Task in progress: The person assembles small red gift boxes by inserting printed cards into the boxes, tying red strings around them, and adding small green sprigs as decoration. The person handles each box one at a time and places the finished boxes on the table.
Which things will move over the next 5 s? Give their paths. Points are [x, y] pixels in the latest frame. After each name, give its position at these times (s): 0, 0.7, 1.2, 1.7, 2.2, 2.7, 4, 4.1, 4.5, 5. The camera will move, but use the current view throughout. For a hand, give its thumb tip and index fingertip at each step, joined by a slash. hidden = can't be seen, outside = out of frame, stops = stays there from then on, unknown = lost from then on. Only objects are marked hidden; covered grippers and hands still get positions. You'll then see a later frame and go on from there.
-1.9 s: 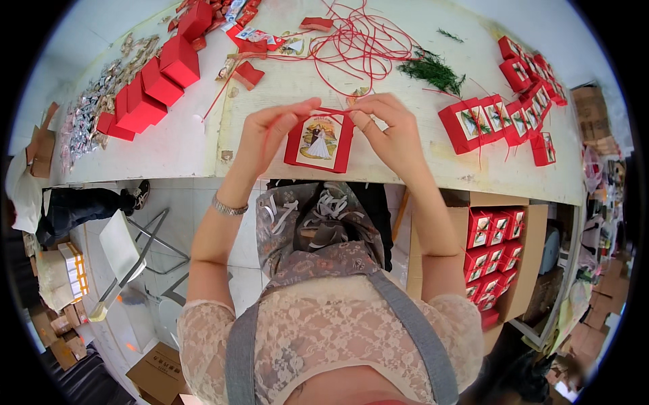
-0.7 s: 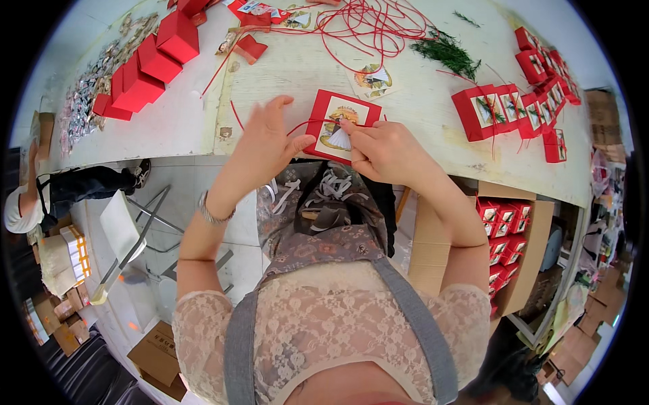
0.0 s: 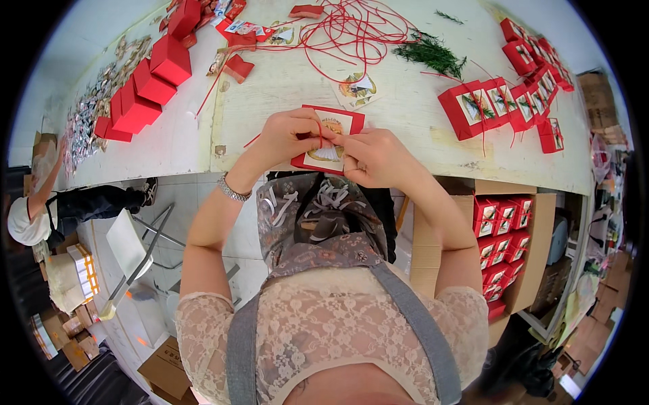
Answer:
red gift box with wedding card: [329, 140] [331, 141] [328, 144] [328, 144] [330, 138] [331, 137] [429, 143] [448, 133] [474, 95] [474, 95]
red string: [324, 136] [338, 132] [333, 128] [329, 132] [332, 137] [334, 131] [435, 140] [454, 131] [485, 92] [485, 92]
green sprig: hidden hidden hidden hidden hidden [430, 44] [443, 141] [460, 131] [481, 89] [481, 89]
red gift box: [185, 18] [185, 18] [185, 18] [185, 18] [185, 18] [185, 18] [185, 18] [185, 18] [183, 9] [277, 104]
left hand: [319, 143]/[322, 136] [332, 138]/[325, 129] [333, 142]/[321, 131] [325, 134]/[319, 131] [302, 145]/[297, 141] [315, 138]/[315, 131] [294, 116]/[295, 97] [263, 88]/[263, 71] [193, 19]/[180, 2] [250, 90]/[252, 59]
right hand: [350, 158]/[352, 154] [377, 96]/[382, 99] [345, 132]/[345, 130] [339, 137]/[343, 132] [362, 147]/[361, 142] [442, 48]/[442, 47] [435, 176]/[452, 115] [452, 160]/[474, 110] [439, 105]/[464, 72] [348, 106]/[359, 95]

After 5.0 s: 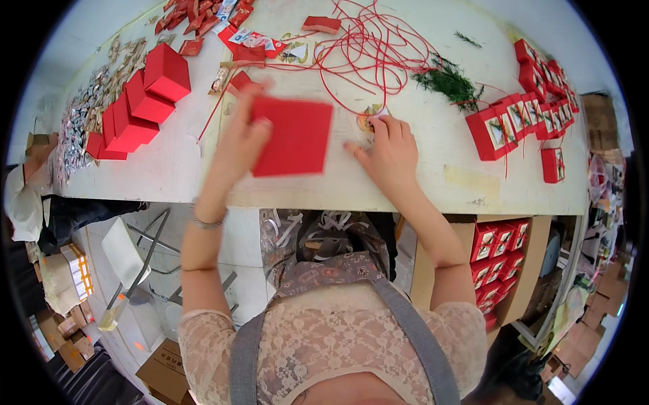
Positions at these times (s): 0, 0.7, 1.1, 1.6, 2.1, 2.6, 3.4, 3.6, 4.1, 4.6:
red gift box: [290, 137] [311, 166] [311, 166] [311, 166] [311, 166] [311, 166] [311, 166] [311, 166] [311, 166] [322, 160]
printed wedding card: [373, 120] [363, 178] [346, 191] [346, 190] [346, 189] [254, 169] [316, 162] [317, 161] [316, 161] [326, 163]
left hand: [260, 121]/[263, 84] [352, 198]/[346, 169] [349, 220]/[340, 183] [350, 216]/[339, 180] [349, 215]/[336, 181] [241, 195]/[228, 181] [309, 194]/[319, 185] [310, 192]/[319, 183] [309, 191]/[317, 182] [344, 186]/[345, 142]
right hand: [362, 139]/[374, 128] [396, 201]/[397, 194] [369, 219]/[366, 208] [365, 209]/[366, 206] [365, 209]/[366, 208] [394, 223]/[385, 215] [336, 133]/[338, 132] [335, 132]/[338, 130] [333, 133]/[340, 133] [389, 148]/[404, 144]

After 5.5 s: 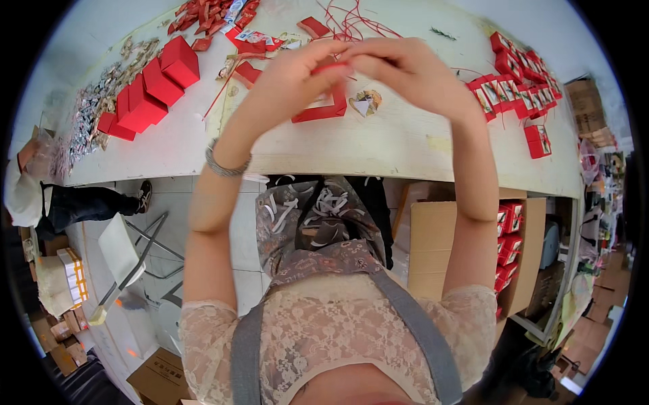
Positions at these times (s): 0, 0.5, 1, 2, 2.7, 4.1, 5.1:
red gift box: [320, 99] [320, 99] [310, 99] [329, 131] [333, 130] [334, 127] [323, 128]
printed wedding card: [321, 98] [321, 98] [315, 93] [332, 130] [336, 130] [333, 126] [323, 128]
red string: [340, 64] [331, 122] [321, 136] [362, 126] [375, 121] [336, 108] [317, 126]
left hand: [340, 67]/[344, 43] [229, 129]/[233, 122] [261, 141]/[264, 134] [340, 104]/[340, 94] [359, 114]/[360, 99] [289, 112]/[289, 115] [263, 104]/[261, 125]
right hand: [355, 64]/[349, 62] [432, 134]/[435, 133] [325, 129]/[311, 79] [415, 101]/[414, 90] [450, 107]/[448, 100] [393, 105]/[390, 109] [345, 141]/[334, 133]

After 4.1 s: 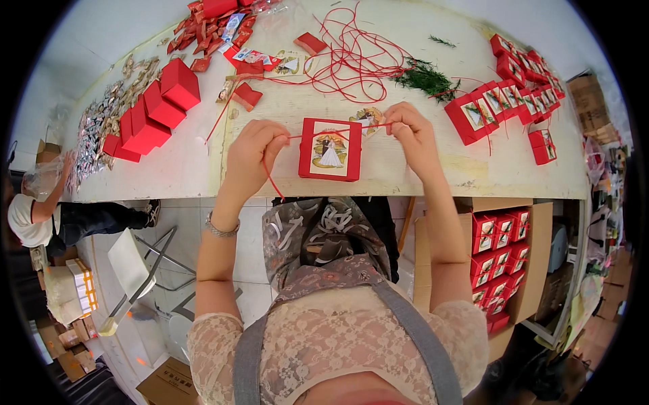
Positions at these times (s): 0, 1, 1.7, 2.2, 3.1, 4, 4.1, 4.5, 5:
red gift box: [331, 150] [320, 151] [325, 146] [327, 168] [331, 170] [333, 166] [330, 171] [328, 172] [332, 167]
printed wedding card: [330, 149] [320, 151] [324, 145] [328, 169] [332, 174] [332, 166] stops
red string: [331, 132] [314, 148] [318, 141] [329, 167] [336, 166] [332, 164] [328, 167] [330, 170] [336, 166]
left hand: [285, 139]/[286, 140] [259, 129]/[259, 151] [298, 138]/[296, 135] [322, 171]/[321, 167] [330, 170]/[327, 165] [316, 169]/[312, 168] [300, 171]/[295, 169] [301, 183]/[293, 176] [322, 168]/[316, 163]
right hand: [388, 124]/[385, 128] [343, 162]/[331, 155] [342, 155]/[334, 148] [349, 169]/[343, 168] [345, 169]/[339, 163] [349, 164]/[348, 157] [358, 165]/[356, 158] [372, 140]/[371, 136] [434, 57]/[435, 54]

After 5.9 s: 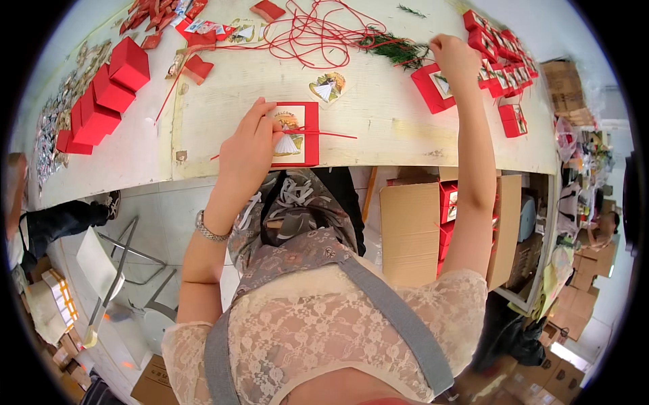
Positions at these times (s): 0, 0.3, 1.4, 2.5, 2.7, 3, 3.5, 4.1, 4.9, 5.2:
red gift box: [290, 134] [291, 139] [289, 139] [411, 115] [414, 108] [407, 100] stops
printed wedding card: [288, 134] [287, 139] [286, 140] [417, 117] [418, 111] hidden hidden hidden [415, 97] [415, 97]
red string: [294, 132] [294, 136] [291, 137] [418, 109] [420, 103] hidden hidden hidden [420, 97] [420, 97]
green sprig: [419, 46] [391, 33] [305, 112] [419, 106] [419, 99] hidden hidden hidden [416, 94] [416, 94]
plain red gift box: hidden hidden hidden outside outside outside outside [160, 60] stops
plain red gift box: outside outside outside outside outside outside outside outside [262, 128] [239, 130]
left hand: [277, 140]/[272, 133] [287, 122]/[282, 101] [277, 141]/[273, 134] [231, 126]/[227, 107] [209, 125]/[205, 108] [238, 79]/[246, 68] [251, 90]/[253, 81] [256, 89]/[258, 81] [275, 187]/[232, 100] [244, 161]/[240, 107]
right hand: [433, 44]/[435, 46] [410, 37]/[412, 36] [331, 100]/[330, 94] [415, 138]/[433, 95] [419, 134]/[431, 93] [298, 19]/outside outside outside [269, 179]/[256, 126] [289, 82]/[288, 75]

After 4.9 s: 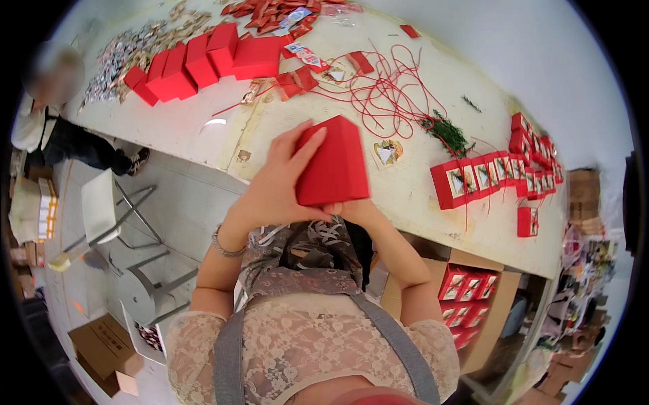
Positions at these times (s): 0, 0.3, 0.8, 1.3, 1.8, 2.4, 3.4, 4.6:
plain red gift box: [333, 162] [306, 154] [312, 157] stops
printed wedding card: [336, 74] [336, 74] [336, 74] [336, 74] [328, 77] [366, 86] [332, 187] [268, 156]
tangle of red strings: [390, 93] [390, 93] [390, 93] [392, 98] [388, 61] stops
left hand: [326, 216]/[324, 129] [298, 183]/[316, 136] [305, 185]/[322, 139] [304, 186]/[319, 140] [305, 188]/[321, 142] [319, 159]/[306, 109] [326, 216]/[323, 190] [256, 179]/[248, 162]
right hand: [319, 207]/[324, 158] [362, 132]/[362, 125] [343, 83]/[343, 70] [380, 95]/[384, 90] [332, 86]/[337, 81] [372, 99]/[374, 98] [349, 225]/[350, 209] [363, 236]/[352, 231]

